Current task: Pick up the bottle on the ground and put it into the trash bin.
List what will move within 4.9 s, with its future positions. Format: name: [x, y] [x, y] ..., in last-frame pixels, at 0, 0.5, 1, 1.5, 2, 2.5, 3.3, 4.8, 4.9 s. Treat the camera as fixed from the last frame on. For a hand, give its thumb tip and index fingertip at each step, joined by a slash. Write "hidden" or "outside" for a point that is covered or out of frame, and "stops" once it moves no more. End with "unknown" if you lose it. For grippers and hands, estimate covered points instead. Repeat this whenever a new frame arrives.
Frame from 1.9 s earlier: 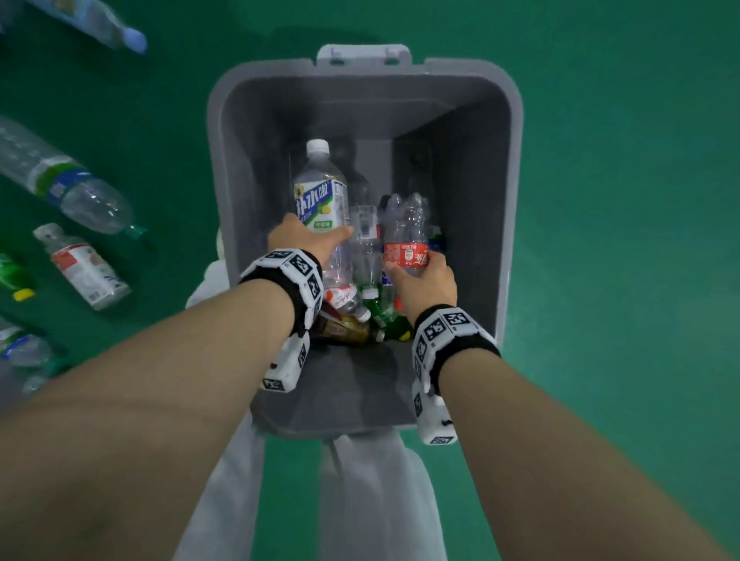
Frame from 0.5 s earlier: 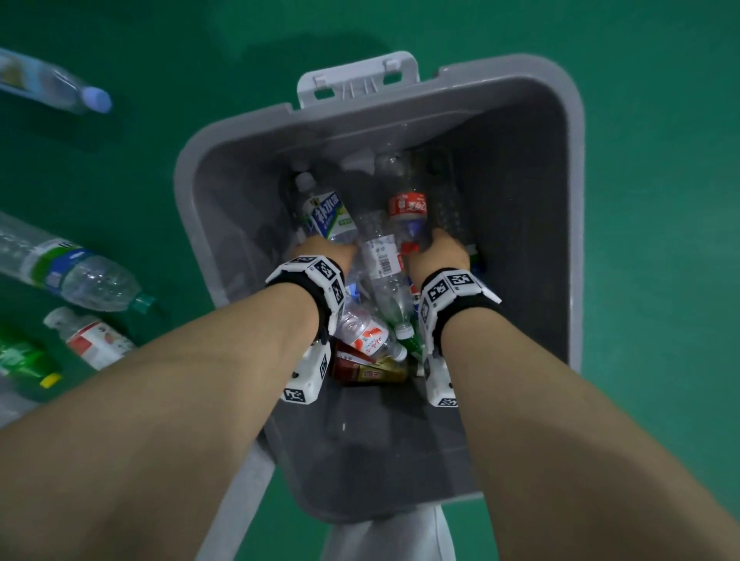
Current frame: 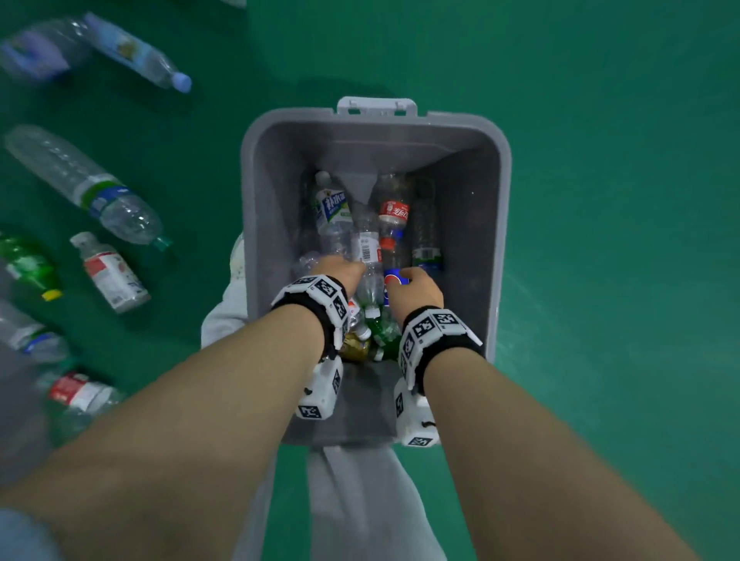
small white-capped bottle with red and white label: [112, 274] [112, 274] [112, 274] [112, 274] [109, 269] [84, 267] [205, 257] [382, 320] [381, 322]
large clear bottle with green and blue label: [86, 184] [86, 184] [86, 184] [86, 184] [91, 193] [81, 196] [274, 230] [422, 280] [423, 282]
left hand: [368, 270]/[362, 277] [254, 268]/[256, 284] [95, 270]/[86, 283] [94, 274]/[75, 287] [118, 266]/[103, 282] [92, 267]/[73, 281] [225, 281]/[200, 270] [395, 327]/[380, 329] [389, 332]/[378, 331]
right hand: [395, 278]/[400, 271] [272, 270]/[275, 265] [113, 233]/[122, 234] [99, 220]/[125, 200] [99, 232]/[135, 195] [86, 251]/[136, 218] [253, 319]/[324, 283] [399, 331]/[445, 320] [402, 334]/[445, 322]

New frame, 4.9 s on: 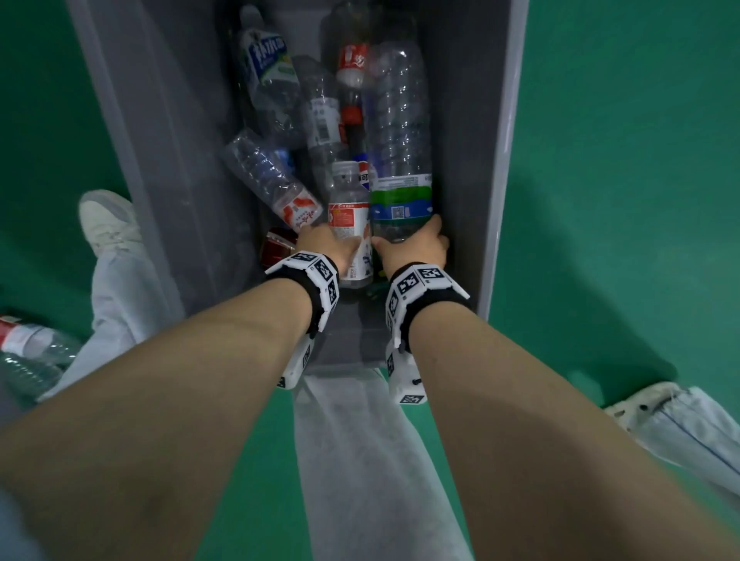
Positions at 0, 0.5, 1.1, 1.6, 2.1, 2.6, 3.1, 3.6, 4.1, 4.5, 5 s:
cloudy bottle with white label and white cap: hidden [99, 400] [99, 400] [99, 400] [99, 400] [100, 398] [33, 427] outside [128, 334] [243, 263] [265, 247]
red-capped water bottle with red and white label: [21, 338] [21, 338] [21, 338] [21, 338] [21, 338] [25, 327] [0, 353] [22, 312] [261, 261] [311, 240] [317, 231]
left hand: [358, 233]/[345, 235] [347, 264]/[342, 269] [127, 351]/[146, 343] outside/[12, 455] [95, 425]/[89, 434] [119, 402]/[91, 412] [50, 429]/[27, 441] [8, 405]/outside [148, 344]/[130, 336] [261, 269]/[210, 251] [274, 257]/[249, 257]
right hand: [375, 235]/[433, 217] [388, 277]/[410, 257] [143, 342]/[157, 329] outside [28, 380]/[43, 371] [39, 367]/[52, 335] [11, 399]/[30, 361] [25, 396]/[60, 339] [236, 345]/[297, 306] [289, 306]/[335, 278] [302, 288]/[340, 269]

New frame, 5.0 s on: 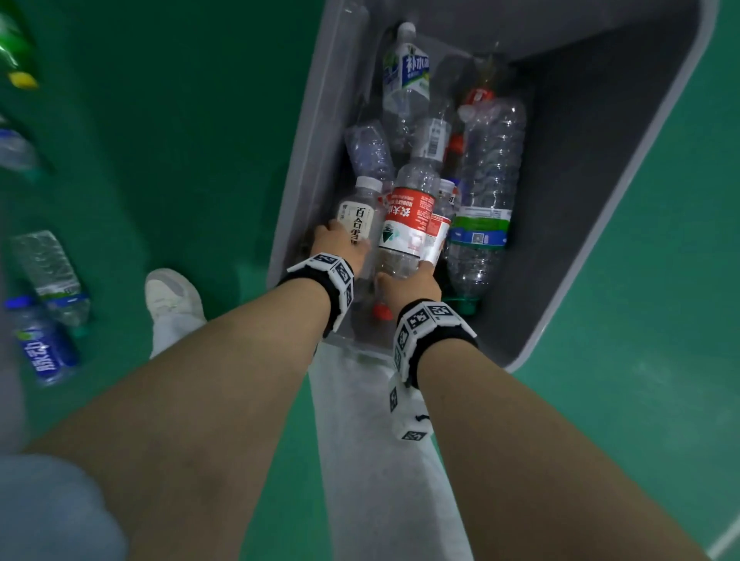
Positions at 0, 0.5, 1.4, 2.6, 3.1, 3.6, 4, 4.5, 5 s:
cloudy bottle with white label and white cap: [357, 226] [341, 224] [341, 224] [341, 224] [341, 224] [341, 224] [341, 224] [341, 224] hidden
red-capped water bottle with red and white label: [405, 229] [377, 224] [377, 224] [377, 224] [377, 224] [377, 224] hidden hidden hidden
blue drink bottle with blue cap: [42, 341] [42, 341] [42, 341] [43, 330] outside [69, 193] [243, 88] [437, 37] [463, 50]
clear green-capped bottle with green and blue label: [53, 279] [53, 279] [53, 279] [31, 276] outside [58, 177] [285, 101] [462, 98] [482, 74]
left hand: [365, 237]/[335, 229] [332, 247]/[336, 258] outside [45, 342]/[23, 346] outside [49, 223]/[8, 199] [231, 126]/[180, 65] [448, 49]/outside [471, 47]/outside
right hand: [380, 272]/[412, 268] [355, 264]/[373, 258] outside/[25, 271] [18, 291]/[54, 267] outside [28, 194]/[118, 173] [247, 107]/[339, 115] [443, 81]/[485, 136] [480, 52]/[488, 119]

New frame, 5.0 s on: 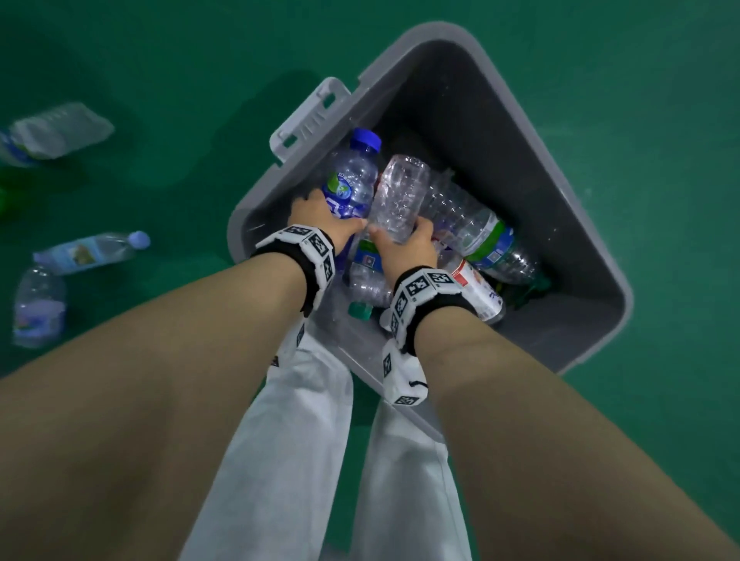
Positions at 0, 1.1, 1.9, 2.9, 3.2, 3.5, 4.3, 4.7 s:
blue drink bottle with blue cap: [347, 191] [327, 212] stops
clear green-capped bottle with green and blue label: [386, 226] [365, 223] [364, 215] stops
clear green-capped bottle with green and blue label: [223, 488] [223, 488] [223, 488] [223, 488] [223, 488] [214, 485] [168, 499] [201, 450]
green soda bottle with yellow cap: [180, 451] [180, 451] [180, 451] [180, 451] [180, 451] [180, 449] [188, 469] [240, 424]
left hand: [362, 219]/[322, 198] [347, 221]/[340, 227] [223, 402]/[238, 413] [216, 531]/[227, 536] [215, 500]/[215, 512] [216, 485]/[210, 498] [177, 508]/[162, 509] [208, 457]/[186, 447]
right hand: [372, 222]/[415, 219] [372, 244]/[374, 227] [257, 371]/[253, 374] [177, 492]/[186, 486] [169, 477]/[179, 443] [179, 467]/[184, 433] [182, 495]/[198, 445] [228, 455]/[256, 398]

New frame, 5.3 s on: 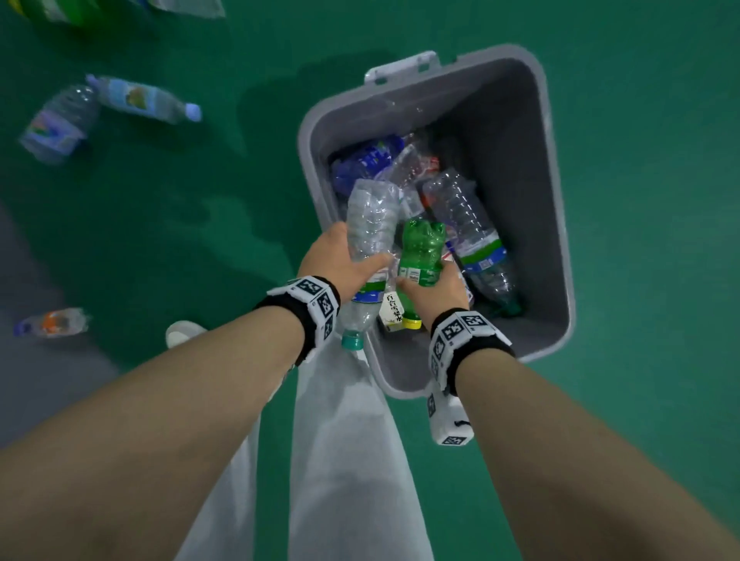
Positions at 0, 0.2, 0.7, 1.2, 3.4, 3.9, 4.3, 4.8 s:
clear green-capped bottle with green and blue label: [368, 257] [403, 239] [408, 237] [409, 220] hidden hidden hidden hidden
green soda bottle with yellow cap: [420, 266] [449, 266] [458, 260] [441, 260] hidden hidden hidden hidden
blue-capped bottle with orange label: [53, 324] [53, 324] [53, 324] [53, 324] [53, 324] [27, 289] [29, 260] [18, 253]
clear bottle with purple label and purple cap: [60, 124] [60, 124] [60, 124] [60, 124] [60, 124] [40, 115] [29, 116] [73, 187]
left hand: [390, 254]/[363, 241] [429, 242]/[399, 226] [433, 229]/[400, 224] [419, 232]/[400, 238] [58, 309]/[68, 321] [42, 282]/[39, 289] [44, 258]/[37, 267] [39, 251]/[29, 258]
right hand: [399, 277]/[435, 264] [432, 275]/[466, 265] [451, 274]/[478, 260] [446, 275]/[458, 262] [63, 215]/[70, 198] [47, 163]/[17, 111] [21, 154]/[8, 119] [78, 220]/[78, 194]

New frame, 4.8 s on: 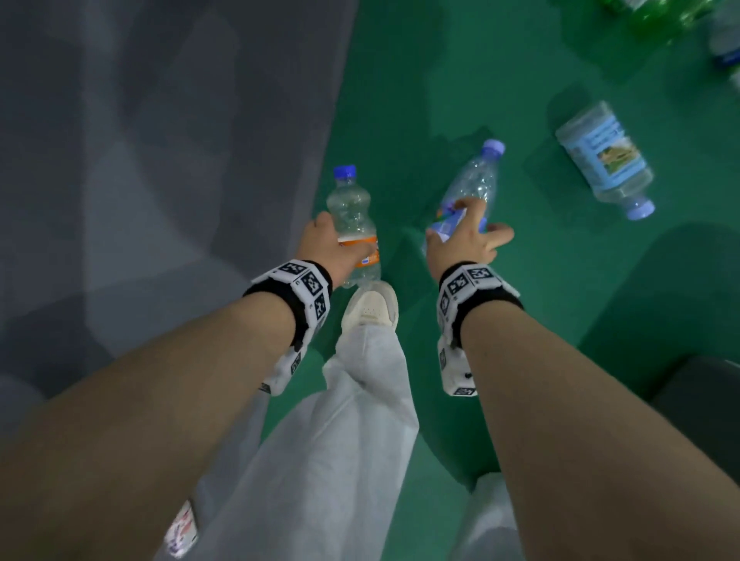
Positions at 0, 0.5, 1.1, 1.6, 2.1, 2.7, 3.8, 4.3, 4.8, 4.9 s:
blue-capped bottle with orange label: [353, 229] [478, 335] outside outside outside outside hidden hidden hidden hidden
clear bottle with purple label and purple cap: [465, 201] [587, 372] outside outside outside outside hidden hidden hidden hidden
small bottle with light blue picture label: [607, 158] [607, 158] [607, 158] [607, 158] [607, 158] [607, 158] [607, 158] [614, 169] [605, 139] [614, 136]
clear green-capped bottle with green and blue label: outside outside outside outside outside outside outside outside [724, 74] [726, 91]
left hand: [373, 243]/[341, 227] [494, 357]/[456, 324] outside outside outside outside [634, 190]/[628, 157] [581, 162]/[616, 124] [588, 157]/[581, 115] [598, 161]/[583, 121]
right hand: [434, 236]/[457, 208] [534, 401]/[591, 380] outside outside outside outside outside outside [726, 102]/outside [729, 111]/outside

